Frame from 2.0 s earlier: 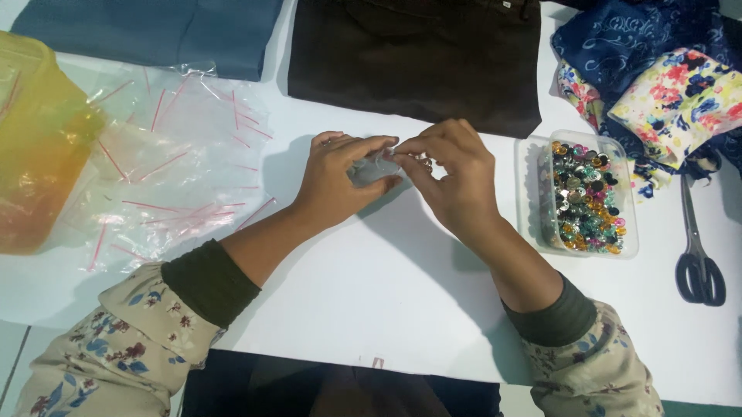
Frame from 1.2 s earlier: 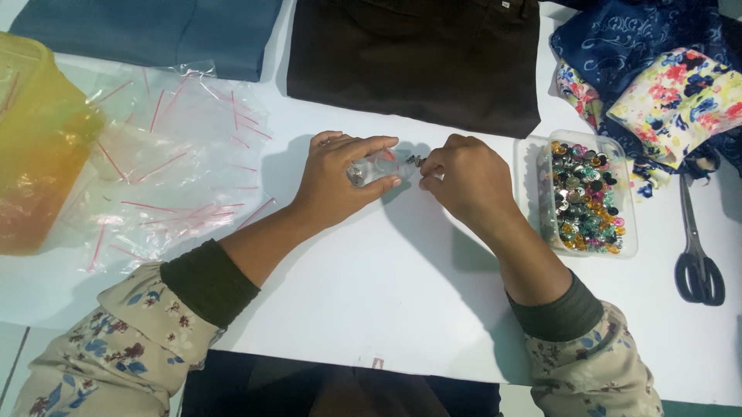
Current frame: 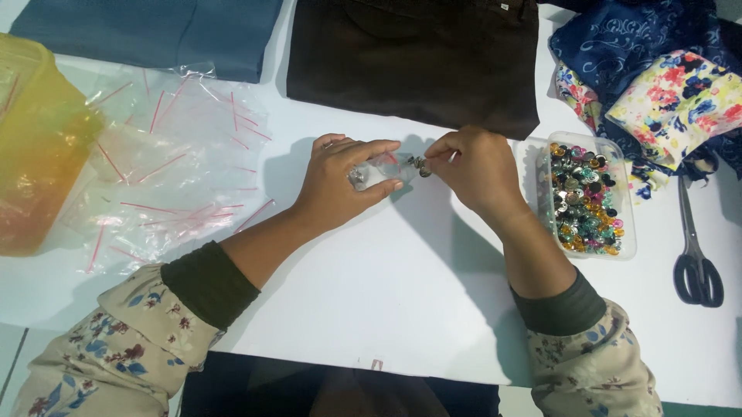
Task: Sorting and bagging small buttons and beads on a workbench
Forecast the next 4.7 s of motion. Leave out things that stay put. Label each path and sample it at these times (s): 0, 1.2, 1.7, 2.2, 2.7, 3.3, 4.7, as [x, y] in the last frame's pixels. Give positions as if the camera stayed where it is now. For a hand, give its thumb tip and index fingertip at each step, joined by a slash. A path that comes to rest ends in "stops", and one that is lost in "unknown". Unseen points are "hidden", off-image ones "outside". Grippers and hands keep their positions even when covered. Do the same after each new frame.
dark brown button: [424, 171] [424, 171] [419, 172] [409, 174] hidden hidden hidden
left hand: [396, 185]/[397, 147] [399, 178]/[394, 139] [397, 178]/[394, 140] [396, 178]/[394, 140] [396, 179]/[395, 141] [394, 182]/[394, 142] [390, 175]/[387, 126]
right hand: [435, 162]/[433, 154] [426, 148]/[423, 134] [435, 171]/[432, 167] [421, 176]/[426, 171] [413, 157]/[415, 150] [420, 165]/[416, 154] [411, 149]/[411, 136]

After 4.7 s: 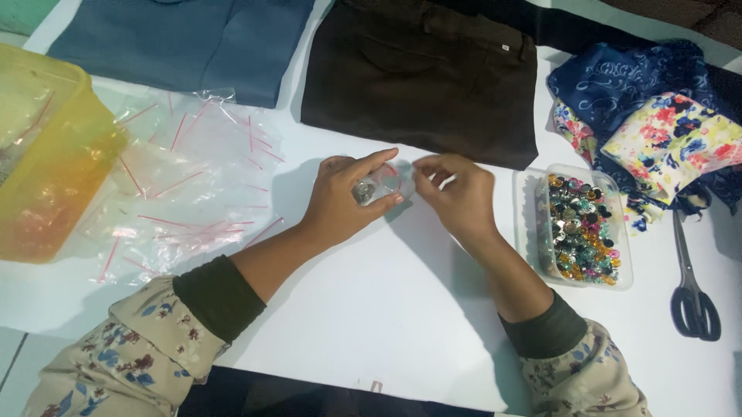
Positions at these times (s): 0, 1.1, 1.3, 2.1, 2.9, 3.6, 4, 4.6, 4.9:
small clear zip bag: [380, 183] [381, 191] [375, 202] [83, 226] outside outside outside hidden hidden
left hand: [397, 199]/[396, 153] [384, 172]/[387, 168] [374, 170]/[380, 168] [79, 201]/[75, 185] outside outside outside [235, 156]/[233, 164] [455, 184]/[451, 187]
right hand: [417, 175]/[417, 163] [390, 172]/[400, 153] [385, 176]/[389, 158] [120, 247]/[118, 177] outside outside outside [328, 210]/[300, 210] [544, 206]/[522, 194]

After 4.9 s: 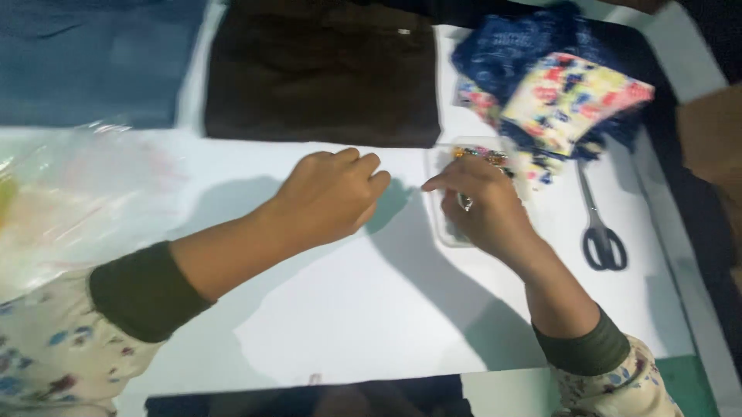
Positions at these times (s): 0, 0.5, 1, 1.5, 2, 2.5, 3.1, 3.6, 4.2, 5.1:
left hand: [365, 189]/[362, 192] [494, 195]/[508, 187] [490, 190]/[493, 184] [498, 185]/[504, 178] [499, 189]/[503, 185] [494, 199]/[496, 198] [490, 196]/[495, 192] [483, 206]/[489, 202] [481, 195]/[479, 197] [497, 187]/[498, 185]
right hand: [447, 196]/[424, 189] [539, 194]/[527, 179] [517, 195]/[507, 181] [523, 189]/[515, 173] [524, 191]/[518, 179] [523, 200]/[516, 189] [514, 204]/[509, 191] [510, 204]/[507, 194] [498, 208]/[497, 198] [514, 197]/[514, 187]

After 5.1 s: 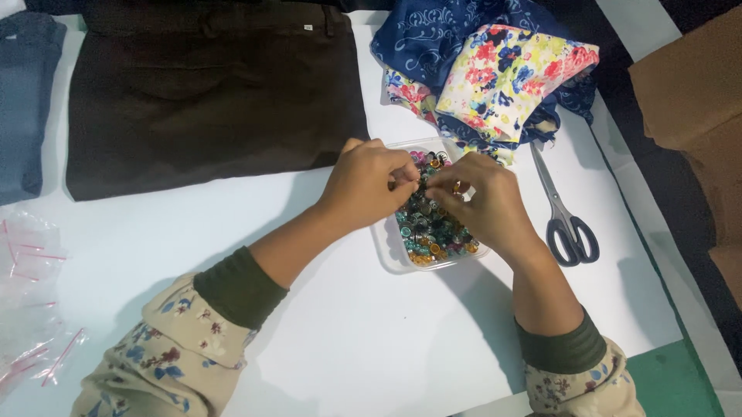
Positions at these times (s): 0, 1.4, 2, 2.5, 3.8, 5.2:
round silver-grey button: hidden [369, 195] [238, 223] [228, 226] stops
left hand: [410, 185]/[410, 183] [363, 197]/[368, 191] [230, 228]/[237, 219] [220, 225]/[228, 221] [401, 200]/[408, 193] [415, 209]/[416, 194]
right hand: [430, 195]/[428, 183] [400, 190]/[399, 189] [259, 226]/[259, 226] [253, 218]/[254, 218] [424, 206]/[415, 185] [437, 214]/[422, 187]

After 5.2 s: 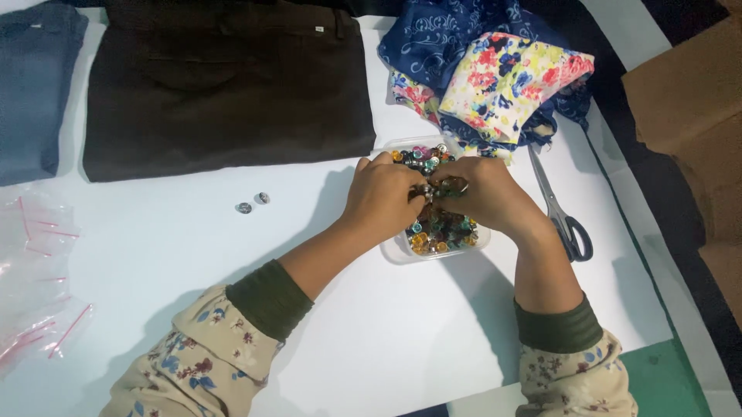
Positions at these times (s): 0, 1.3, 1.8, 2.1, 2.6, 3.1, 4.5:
left hand: [418, 199]/[420, 185] [419, 216]/[424, 210] [421, 211]/[418, 210] [423, 192]/[426, 178] [419, 179]/[424, 173] [409, 171]/[420, 167] [372, 211]/[378, 209]
right hand: [440, 203]/[427, 177] [457, 188]/[444, 167] [449, 181]/[439, 168] [441, 189]/[436, 178] [448, 177]/[448, 168] [442, 172]/[434, 157] [394, 183]/[395, 182]

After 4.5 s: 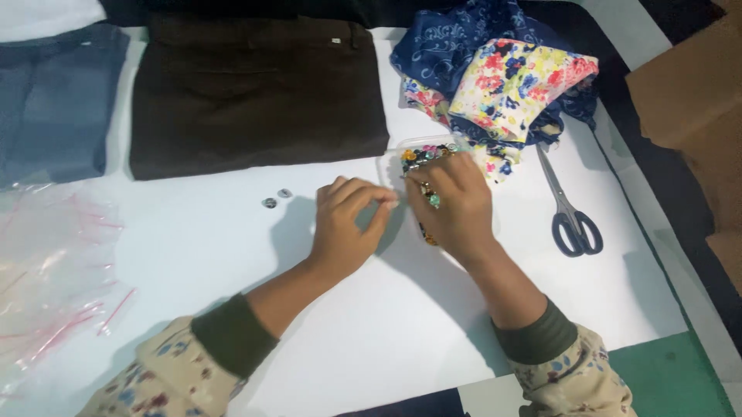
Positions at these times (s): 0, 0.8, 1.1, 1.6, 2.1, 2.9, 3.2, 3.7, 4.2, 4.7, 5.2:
round silver-grey button: [397, 197] [274, 208] [270, 203] [270, 201] [270, 199] [270, 199] [270, 199] [270, 199] [270, 199] hidden hidden
round silver-grey button: hidden hidden hidden hidden hidden hidden hidden hidden [428, 176] [290, 206] [273, 214]
round silver-grey button: hidden hidden hidden hidden hidden hidden hidden hidden [437, 177] [318, 230] [285, 216]
left hand: [390, 202]/[396, 200] [267, 215]/[268, 204] [266, 213]/[264, 195] [297, 219]/[305, 213] [427, 215]/[434, 202] [428, 199]/[437, 188] [430, 193]/[436, 191] [435, 184]/[442, 174] [422, 175]/[431, 167] [287, 205]/[288, 188] [268, 220]/[266, 189]
right hand: [410, 176]/[412, 175] [295, 208]/[295, 200] [294, 210]/[291, 198] [304, 222]/[305, 215] [479, 187]/[469, 174] [451, 199]/[451, 187] [447, 202]/[444, 187] [446, 200]/[445, 188] [439, 181]/[441, 175] [319, 230]/[324, 231] [286, 221]/[287, 215]

